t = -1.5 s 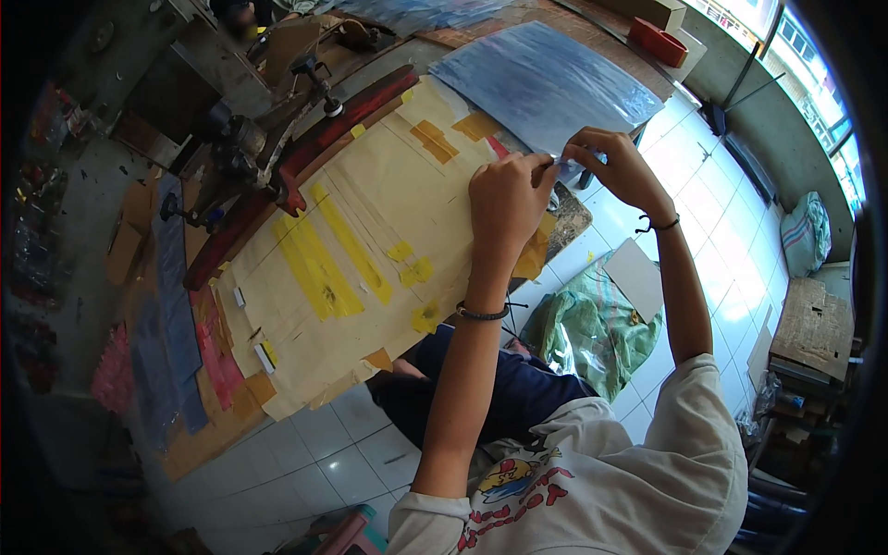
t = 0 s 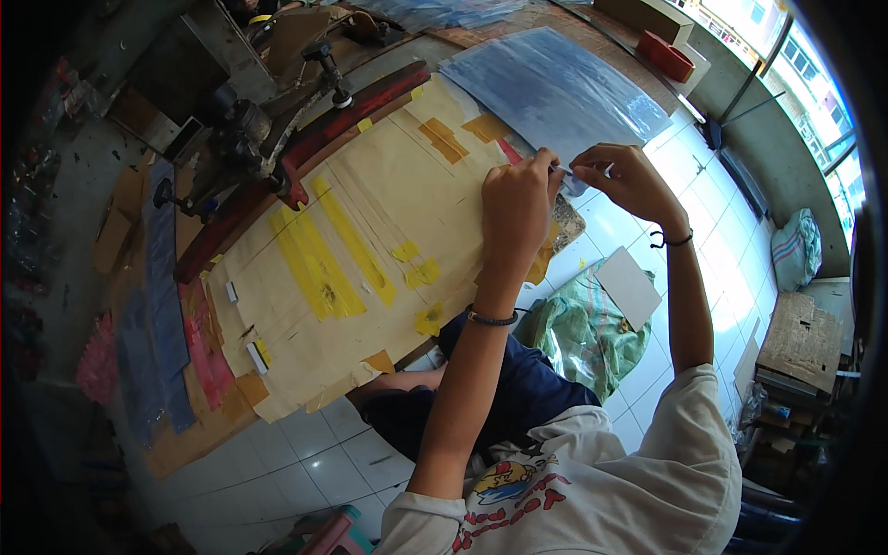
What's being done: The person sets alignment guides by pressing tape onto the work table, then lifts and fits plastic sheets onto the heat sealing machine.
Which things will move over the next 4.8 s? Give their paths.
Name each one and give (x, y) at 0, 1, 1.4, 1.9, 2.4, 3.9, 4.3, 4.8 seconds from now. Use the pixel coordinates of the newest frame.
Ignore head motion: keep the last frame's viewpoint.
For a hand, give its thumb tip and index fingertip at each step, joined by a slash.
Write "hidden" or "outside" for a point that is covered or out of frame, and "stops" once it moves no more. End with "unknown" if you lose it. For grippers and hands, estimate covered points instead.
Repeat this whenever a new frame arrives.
clear plastic sheet: (552, 94) (550, 90) (551, 90) (550, 91) (550, 88) (584, 92) (659, 84) (420, 190)
left hand: (564, 170)/(552, 167) (563, 173)/(542, 162) (560, 177)/(540, 164) (561, 175)/(541, 165) (559, 173)/(539, 167) (578, 191)/(551, 168) (598, 188)/(570, 157) (358, 277)/(431, 194)
right hand: (578, 171)/(578, 168) (562, 167)/(580, 167) (563, 172)/(584, 169) (559, 164)/(585, 171) (552, 167)/(581, 172) (643, 25)/(645, 27) unknown

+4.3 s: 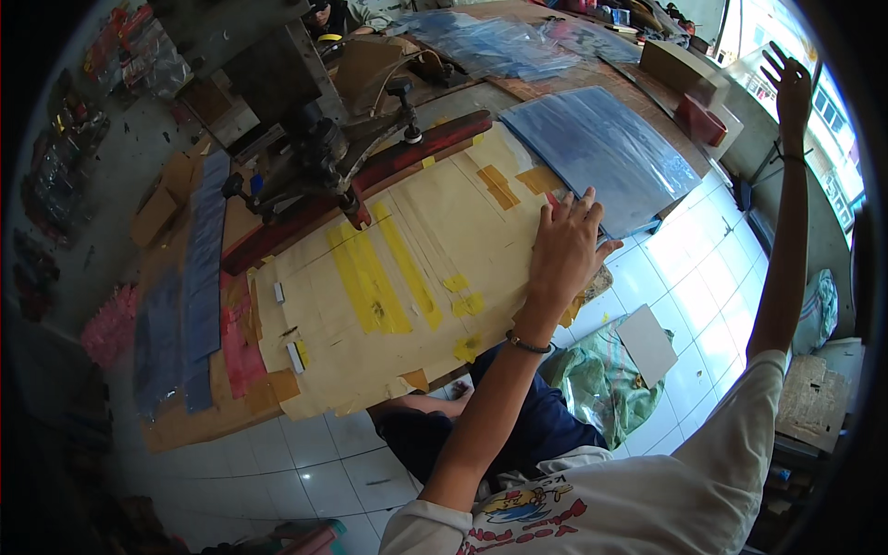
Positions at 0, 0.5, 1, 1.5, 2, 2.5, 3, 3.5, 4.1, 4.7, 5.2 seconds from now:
clear plastic sheet: (680, 146) (472, 230) (416, 314) (393, 325) (385, 289) (388, 279) stops
left hand: (617, 243)/(594, 213) (407, 297)/(475, 235) (401, 407)/(400, 370) (332, 337)/(309, 305) (328, 285)/(301, 274) (320, 269)/(294, 261) (303, 268)/(279, 259) (304, 269)/(282, 256) (302, 266)/(282, 254) (299, 269)/(280, 256) (281, 281)/(272, 271)
right hand: (784, 58)/(782, 56) (513, 277)/(503, 258) (454, 279)/(431, 242) (447, 267)/(430, 230) (418, 252)/(403, 220) (416, 210)/(412, 181) (408, 213)/(403, 186) (411, 207)/(408, 186) (413, 215)/(409, 187) (410, 216)/(405, 186) (425, 209)/(420, 199)

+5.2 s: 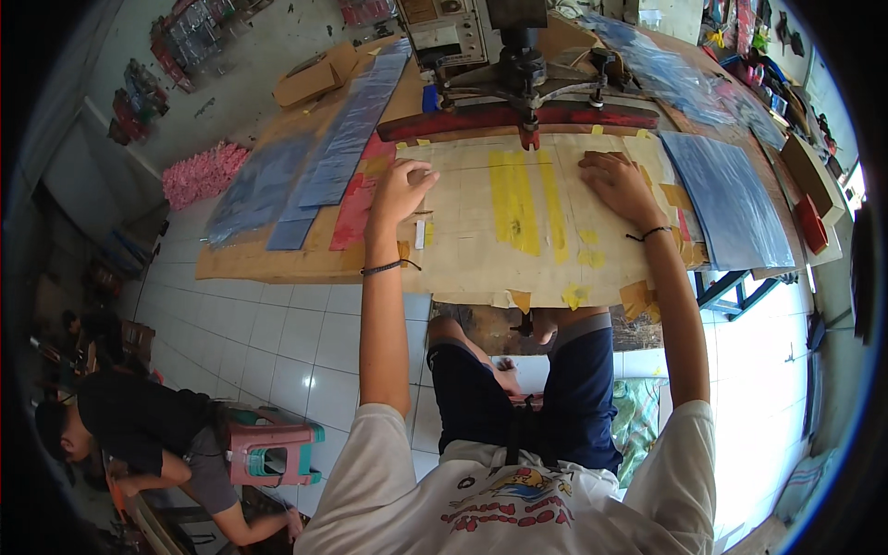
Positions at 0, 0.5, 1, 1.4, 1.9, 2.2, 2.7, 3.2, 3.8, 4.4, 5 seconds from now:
left hand: (434, 176)/(428, 165) (423, 167)/(425, 163) (431, 172)/(425, 163) (410, 151)/(411, 155) (418, 161)/(415, 171) (422, 171)/(420, 171) (430, 206)/(420, 184) (425, 210)/(422, 197) (421, 208)/(421, 202) stops
right hand: (587, 177)/(584, 168) (588, 175)/(586, 164) (593, 175)/(589, 167) (591, 170)/(590, 167) (586, 181)/(583, 179) (581, 182)/(579, 179) (593, 193)/(589, 190) (600, 199)/(596, 196) stops

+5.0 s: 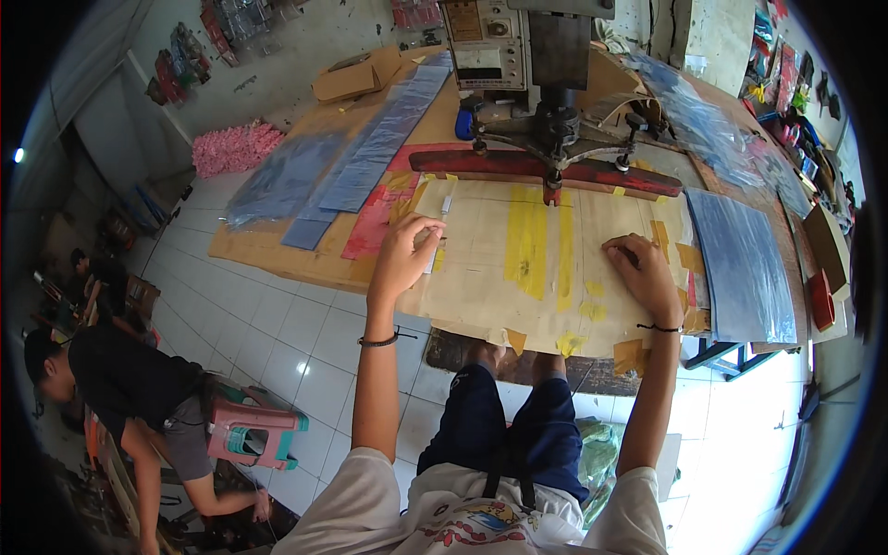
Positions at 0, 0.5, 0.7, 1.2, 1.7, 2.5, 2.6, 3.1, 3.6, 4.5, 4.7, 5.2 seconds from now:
clear plastic sheet: (536, 261) (535, 265) (536, 266) (536, 267) (537, 265) (535, 275) (532, 278) (533, 285) (550, 295) (555, 300) (548, 304) (539, 308)
left hand: (438, 232)/(439, 227) (438, 236)/(440, 232) (438, 234)/(440, 230) (438, 235)/(439, 230) (439, 236)/(442, 229) (443, 236)/(444, 231) (446, 239)/(446, 233) (460, 254)/(455, 236) (516, 307)/(514, 277) (532, 287)/(530, 267) (530, 295)/(531, 261) (516, 308)/(510, 266)
right hand: (615, 252)/(611, 249) (613, 256)/(611, 252) (613, 255)/(610, 252) (614, 256)/(610, 252) (615, 255)/(612, 251) (581, 275)/(581, 245) (587, 291)/(586, 258) (608, 251)/(609, 224) (609, 260)/(612, 226) (613, 257)/(619, 254) (611, 256)/(620, 257) (590, 299)/(599, 260)

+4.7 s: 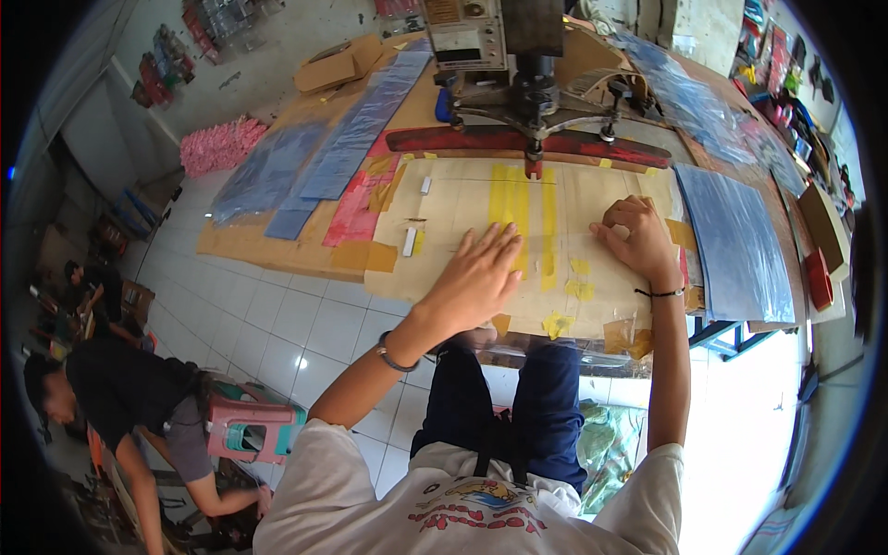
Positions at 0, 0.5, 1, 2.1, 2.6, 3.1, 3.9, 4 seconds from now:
clear plastic sheet: (534, 282) (524, 285) (532, 280) (527, 239) (521, 241) stops
left hand: (515, 273)/(514, 237) (501, 286)/(493, 243) (504, 257)/(475, 215) (489, 186)/(460, 159) (475, 184)/(456, 159) (460, 180)/(452, 158) (452, 181)/(448, 161) (452, 182)/(449, 161)
right hand: (597, 231)/(607, 231) (577, 274)/(585, 235) (590, 266)/(595, 231) (564, 197)/(571, 171) (565, 189)/(571, 170) (574, 184)/(586, 168) (578, 189)/(577, 182) (579, 190)/(578, 183)

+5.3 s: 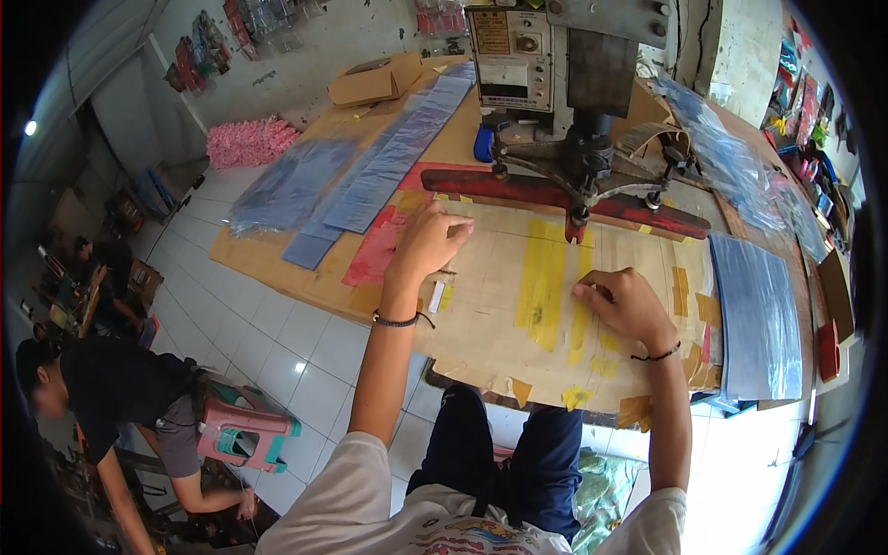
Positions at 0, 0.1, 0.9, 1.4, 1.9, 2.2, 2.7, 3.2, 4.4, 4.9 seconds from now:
left hand: (468, 230)/(468, 220) (466, 230)/(467, 219) (462, 232)/(466, 219) (462, 233)/(464, 222) (462, 234)/(464, 221) (460, 233)/(461, 220) (463, 235)/(463, 223) (475, 250)/(467, 222) stops
right hand: (582, 289)/(585, 290) (578, 292)/(583, 291) (582, 290)/(585, 292) (596, 289)/(596, 273) stops

